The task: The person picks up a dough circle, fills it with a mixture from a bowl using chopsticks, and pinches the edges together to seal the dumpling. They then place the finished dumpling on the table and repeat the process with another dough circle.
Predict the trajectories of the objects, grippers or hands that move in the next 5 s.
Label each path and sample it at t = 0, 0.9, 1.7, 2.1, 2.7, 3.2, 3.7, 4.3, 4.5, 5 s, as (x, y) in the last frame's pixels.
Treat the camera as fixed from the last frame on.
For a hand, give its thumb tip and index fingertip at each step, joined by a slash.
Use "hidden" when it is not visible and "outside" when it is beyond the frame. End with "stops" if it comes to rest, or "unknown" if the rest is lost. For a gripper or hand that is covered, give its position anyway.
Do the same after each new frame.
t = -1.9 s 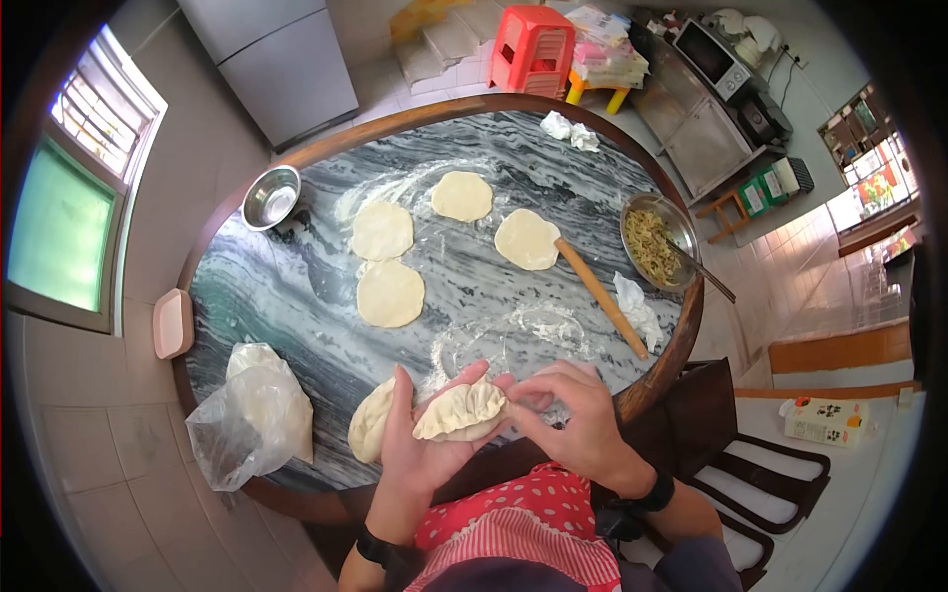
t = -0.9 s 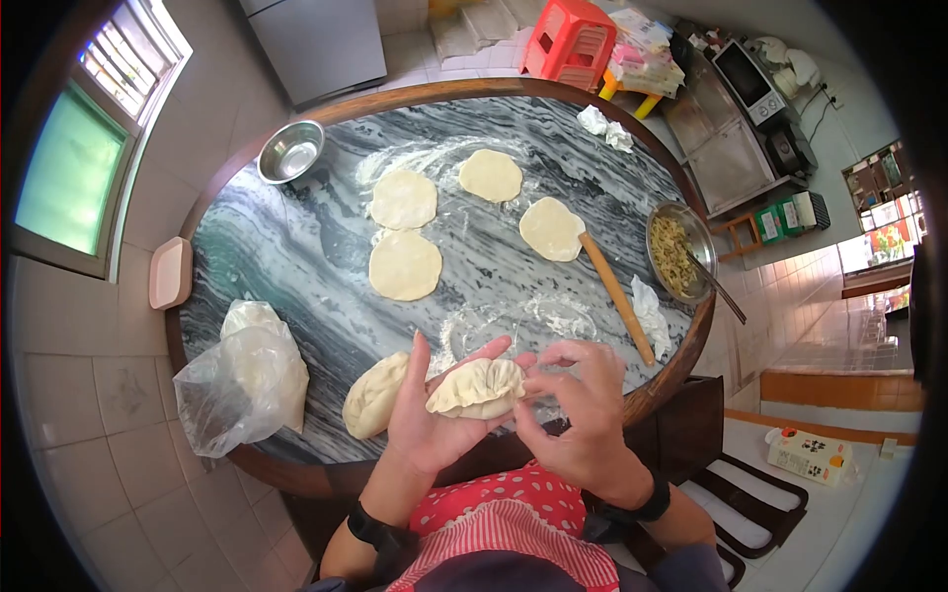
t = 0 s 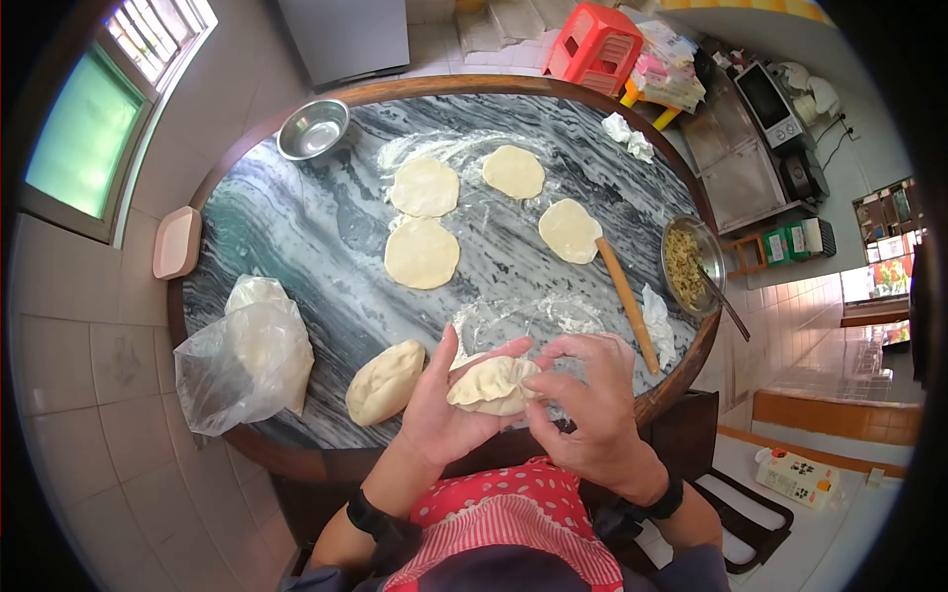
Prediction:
pleated dumpling: (495, 385) (494, 380) (494, 380) (490, 373) (489, 383) (487, 409) (505, 379) (531, 293) (535, 256) (549, 284)
left hand: (446, 329)/(530, 342) (453, 327)/(528, 339) (459, 326)/(523, 341) (449, 321)/(526, 327) (433, 330)/(520, 339) (429, 336)/(518, 351) (440, 328)/(507, 340) (476, 286)/(494, 297) (441, 287)/(464, 294) (397, 296)/(413, 294)
right hand: (539, 403)/(542, 383) (507, 406)/(507, 386) (496, 402)/(493, 390) (516, 398)/(515, 369) (541, 401)/(546, 380) (535, 433)/(534, 358) (511, 370)/(488, 348) (521, 284)/(516, 280) (519, 264)/(527, 252) (534, 287)/(535, 280)

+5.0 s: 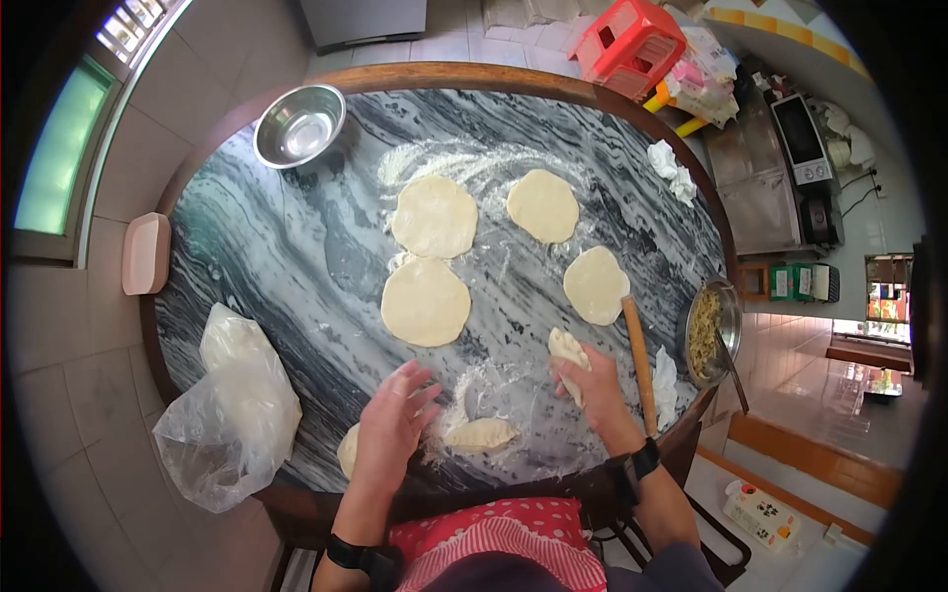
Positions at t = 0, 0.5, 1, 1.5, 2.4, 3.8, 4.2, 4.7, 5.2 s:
pleated dumpling: (569, 360) (533, 420) (605, 399) (576, 432) (535, 426) stops
pleated dumpling: (480, 434) (492, 432) (499, 432) (493, 451) (476, 432) stops
left hand: (400, 382)/(416, 365) (494, 460)/(510, 420) (497, 452)/(519, 430) (490, 475)/(510, 464) (523, 438)/(542, 408) (535, 420)/(525, 400) (527, 422)/(529, 398) (528, 445)/(526, 418) (534, 458)/(536, 437)
right hand: (553, 364)/(553, 349) (539, 432)/(544, 406) (600, 407)/(617, 386) (570, 446)/(584, 424) (539, 452)/(554, 426) (550, 435)/(556, 414) (554, 431)/(550, 409) (566, 442)/(560, 424) (566, 440)/(556, 430)

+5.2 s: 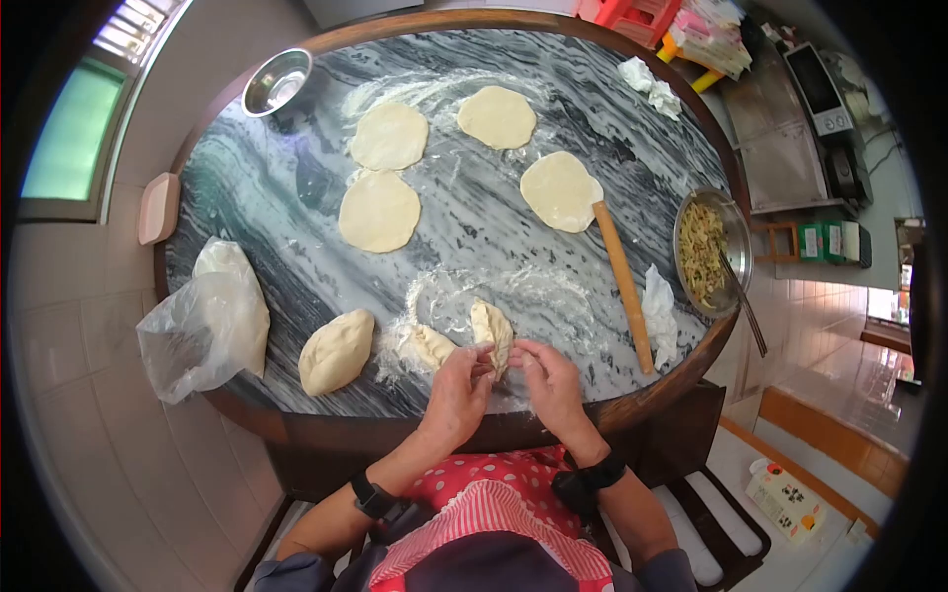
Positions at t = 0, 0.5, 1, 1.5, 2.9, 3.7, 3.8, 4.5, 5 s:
left hand: (487, 375)/(489, 351) (494, 368)/(483, 357) (500, 381)/(486, 367) (508, 382)/(488, 366) (545, 381)/(485, 356) (506, 411)/(479, 376) (445, 420)/(424, 392) (319, 376)/(290, 339) (284, 365)/(273, 330)
right hand: (525, 358)/(516, 347) (512, 354)/(510, 343) (511, 355)/(509, 348) (503, 337)/(514, 332) (518, 315)/(512, 311) (536, 317)/(533, 312) (544, 313)/(543, 305) (384, 273)/(388, 251) (386, 201)/(412, 184)

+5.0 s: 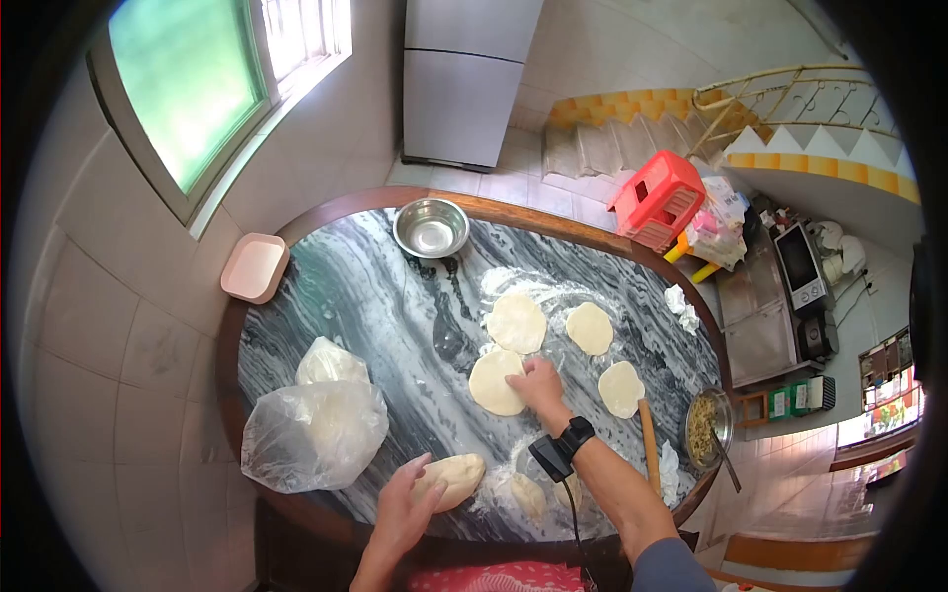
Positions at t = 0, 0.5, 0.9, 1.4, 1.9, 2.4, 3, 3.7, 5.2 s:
flat dough circle: (501, 382) (516, 396) (581, 456) (670, 494) (703, 506) (719, 508) (716, 522) (665, 511) (736, 480)
pair of dark chopsticks: (724, 459) (724, 459) (724, 459) (724, 459) (724, 459) (724, 459) (724, 459) (724, 459) (749, 411)
left hand: (441, 487)/(426, 456) (469, 426)/(471, 421) (531, 430)/(574, 431) (669, 481)/(660, 479) (705, 497)/(693, 496) (726, 499)/(710, 503) (686, 476)/(695, 465) (638, 492)/(673, 476) (746, 461)/(741, 456)
right hand: (510, 375)/(526, 366) (520, 388)/(527, 385) (604, 456)/(606, 451) (685, 475)/(672, 475) (717, 475)/(706, 476) (729, 483)/(719, 482) (733, 532)/(720, 524) (695, 476)/(696, 467) (761, 403)/(753, 405)

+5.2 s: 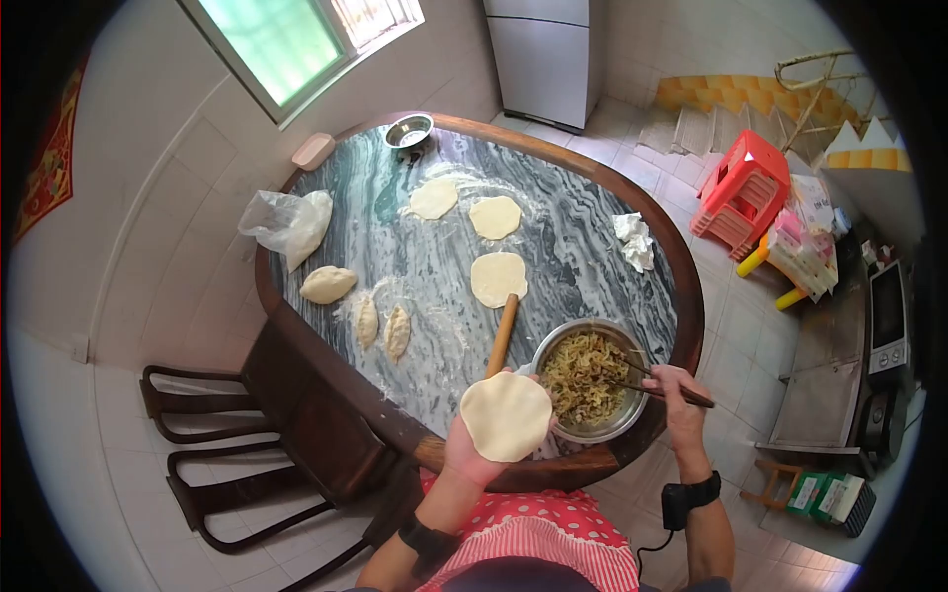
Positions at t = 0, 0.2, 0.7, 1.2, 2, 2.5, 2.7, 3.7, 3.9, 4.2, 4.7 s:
flat dough circle: (505, 416) (504, 423) (504, 427) (512, 422) (514, 403) (512, 407) (514, 406) (554, 382) (573, 381) (578, 387) (565, 385)
pair of dark chopsticks: (664, 392) (642, 391) (671, 401) (679, 407) (654, 412) (652, 409) (649, 408) (706, 417) (707, 419) (663, 424) (636, 430)
left hand: (551, 412)/(545, 397) (542, 415)/(528, 417) (542, 415)/(533, 410) (519, 402)/(532, 397) (494, 384)/(510, 368) (482, 387)/(508, 371) (486, 385)/(515, 369) (532, 362)/(558, 346) (553, 357)/(580, 345) (558, 361)/(587, 352) (544, 358)/(575, 348)
right hand: (665, 372)/(656, 371) (647, 376)/(641, 378) (664, 388)/(656, 391) (687, 390)/(671, 395) (661, 400)/(645, 400) (667, 398)/(649, 403) (668, 396)/(649, 400) (737, 416)/(718, 415) (742, 419)/(719, 417) (686, 411)/(665, 414) (639, 430)/(634, 427)

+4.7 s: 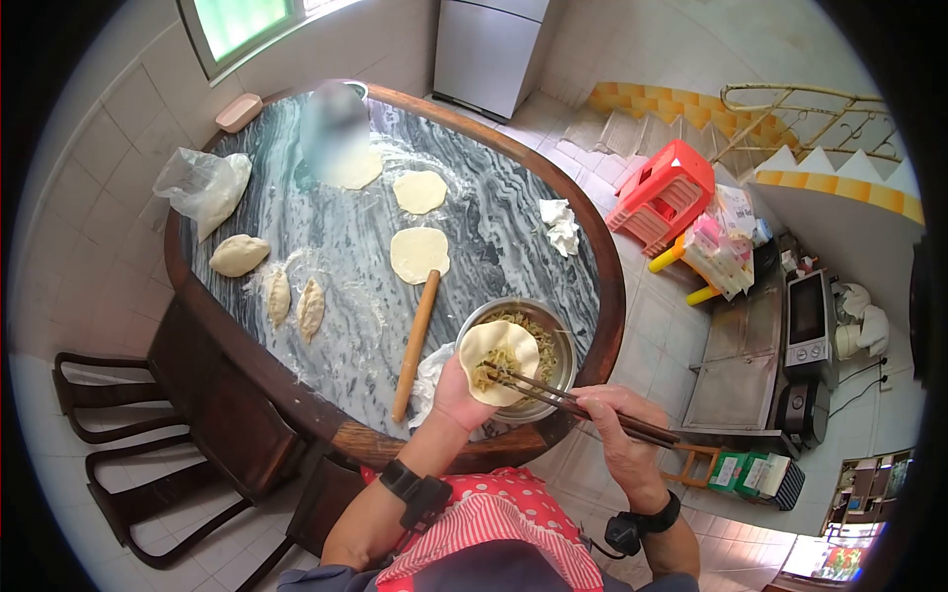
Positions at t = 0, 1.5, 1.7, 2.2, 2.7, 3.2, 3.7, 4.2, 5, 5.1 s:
flat dough circle: (498, 363) (482, 360) (467, 367) (436, 377) (439, 378) (452, 375) (459, 377) (473, 368) (525, 362) (522, 361)
pair of dark chopsticks: (582, 406) (588, 424) (640, 405) (597, 370) (602, 361) (598, 384) (596, 368) (615, 385) (623, 396) (615, 400)
left hand: (475, 335)/(507, 325) (458, 333)/(487, 321) (443, 340)/(472, 329) (410, 353)/(439, 339) (412, 354)/(440, 340) (424, 349)/(454, 337) (432, 349)/(465, 338) (449, 341)/(478, 331) (500, 332)/(532, 323) (498, 333)/(529, 322)
right hand: (592, 404)/(585, 401) (605, 415)/(593, 418) (641, 387)/(627, 389) (600, 353)/(588, 356) (610, 341)/(595, 351) (609, 368)/(594, 371) (619, 354)/(598, 362) (647, 374)/(624, 379) (656, 383)/(627, 385) (639, 389)/(616, 391)

